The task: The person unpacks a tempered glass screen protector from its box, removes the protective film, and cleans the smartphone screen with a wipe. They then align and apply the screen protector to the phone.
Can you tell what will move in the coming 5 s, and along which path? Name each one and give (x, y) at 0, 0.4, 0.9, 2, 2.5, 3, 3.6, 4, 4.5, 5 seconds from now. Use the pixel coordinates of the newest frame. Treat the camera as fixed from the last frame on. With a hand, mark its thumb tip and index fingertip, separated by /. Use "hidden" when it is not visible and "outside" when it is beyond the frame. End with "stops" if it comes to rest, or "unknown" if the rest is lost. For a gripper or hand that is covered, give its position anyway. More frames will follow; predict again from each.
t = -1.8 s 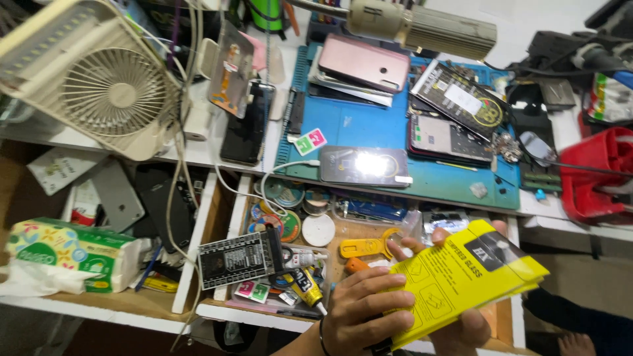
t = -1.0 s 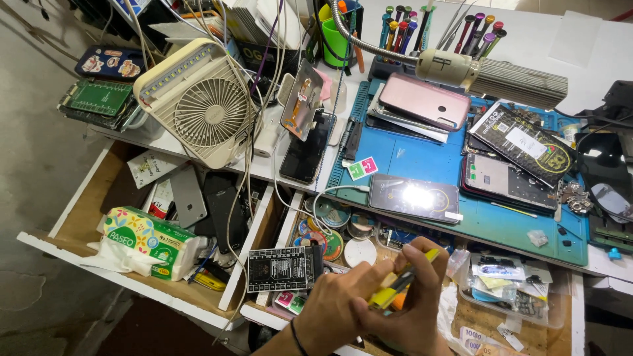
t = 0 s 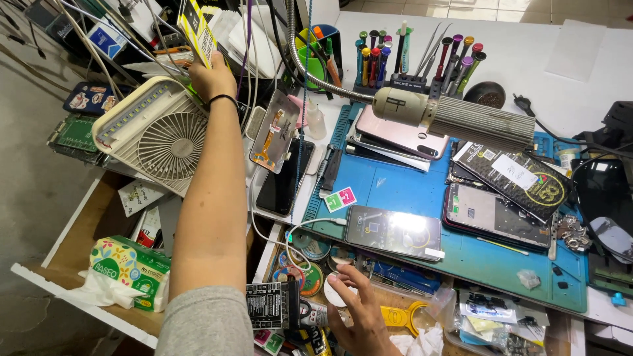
yellow tempered glass box: (198, 32) (198, 36) (196, 38) (192, 16) (232, 6) (242, 7) (227, 20) (246, 35) (248, 51) (248, 51)
left hand: (213, 53)/(209, 56) (217, 55)/(217, 57) (217, 57)/(212, 60) (216, 30)/(210, 33) (240, 23)/(234, 23) (250, 13)/(237, 23) (238, 49)/(226, 44) (231, 40)/(226, 32) (323, 180)/(328, 170) (363, 251)/(398, 205)
right hand: (331, 303)/(332, 276) (333, 301)/(331, 277) (336, 299)/(329, 279) (339, 294)/(331, 278) (342, 292)/(332, 276) (341, 292)/(331, 275) (342, 291)/(332, 275) (340, 292)/(330, 275) (345, 298)/(335, 290) (457, 311)/(445, 296)

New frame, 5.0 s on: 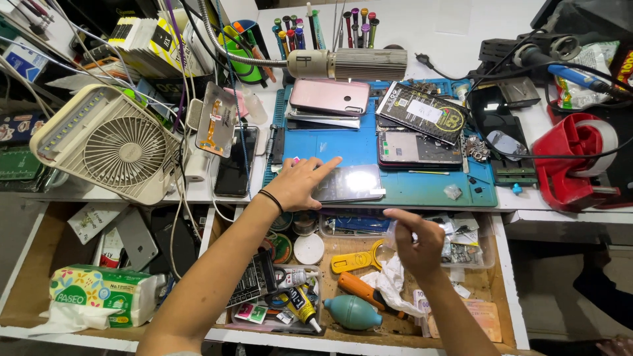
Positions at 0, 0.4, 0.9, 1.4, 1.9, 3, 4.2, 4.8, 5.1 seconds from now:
clear glass screen protector with white tab: (350, 183) (350, 183) (350, 183) (350, 183) (356, 190) (351, 192) (346, 221) (440, 229) (448, 222)
left hand: (318, 207)/(337, 159) (324, 212)/(336, 159) (363, 193)/(364, 164) (321, 211)/(327, 160) (319, 203)/(331, 164) (321, 207)/(330, 163) (314, 224)/(319, 210) (397, 261)/(409, 227) (417, 233)/(425, 209)
right hand: (396, 224)/(384, 214) (390, 226)/(378, 218) (359, 243)/(345, 242) (397, 211)/(385, 205) (395, 227)/(385, 221) (387, 214)/(388, 193) (391, 204)/(391, 186) (481, 208)/(465, 179) (553, 225)/(554, 203)

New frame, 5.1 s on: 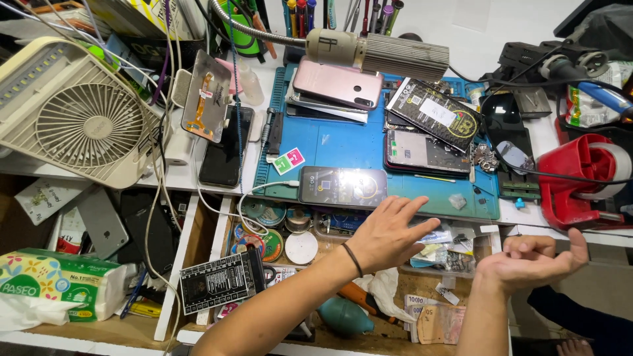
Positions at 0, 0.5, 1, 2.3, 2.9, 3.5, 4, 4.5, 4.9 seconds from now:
smartphone with lit screen and white edge: (343, 187) (343, 187) (348, 190) (349, 236) (355, 229) (357, 231) (361, 227) (357, 225) (373, 223)
left hand: (420, 245)/(433, 223) (392, 226)/(401, 191) (328, 211)/(350, 159) (332, 192)/(339, 166) (343, 239)/(323, 190) (349, 195)/(347, 181) (353, 211)/(351, 175) (342, 191)/(348, 168) (355, 280)/(352, 190)
right hand: (564, 254)/(565, 231) (502, 227)/(505, 212) (437, 232)/(435, 217) (387, 215)/(326, 214) (388, 222)/(348, 214) (388, 222)/(337, 217) (391, 224)/(343, 214) (389, 219)/(342, 209) (403, 217)/(362, 203)

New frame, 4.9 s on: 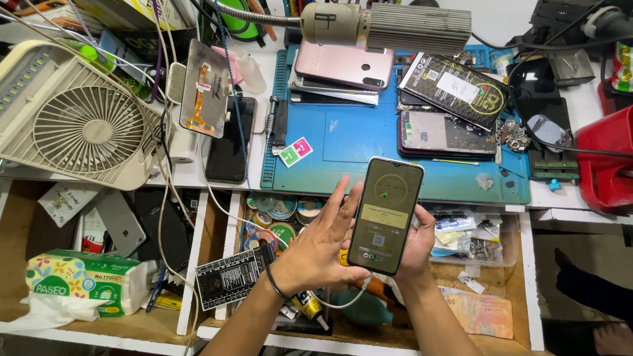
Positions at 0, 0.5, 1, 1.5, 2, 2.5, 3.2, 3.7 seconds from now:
left hand: (368, 275)/(361, 180) (374, 271)/(356, 190) (380, 241)/(349, 175) (369, 223)/(352, 174) (358, 229)/(347, 170) (374, 229)/(351, 164) (395, 230)/(358, 168) (360, 241)/(346, 184)
right hand: (419, 204)/(374, 191) (419, 205)/(379, 184) (419, 208)/(373, 185) (417, 208)/(373, 185) (420, 205)/(374, 185) (419, 205)/(377, 195) (414, 212)/(385, 188) (418, 206)/(358, 189)

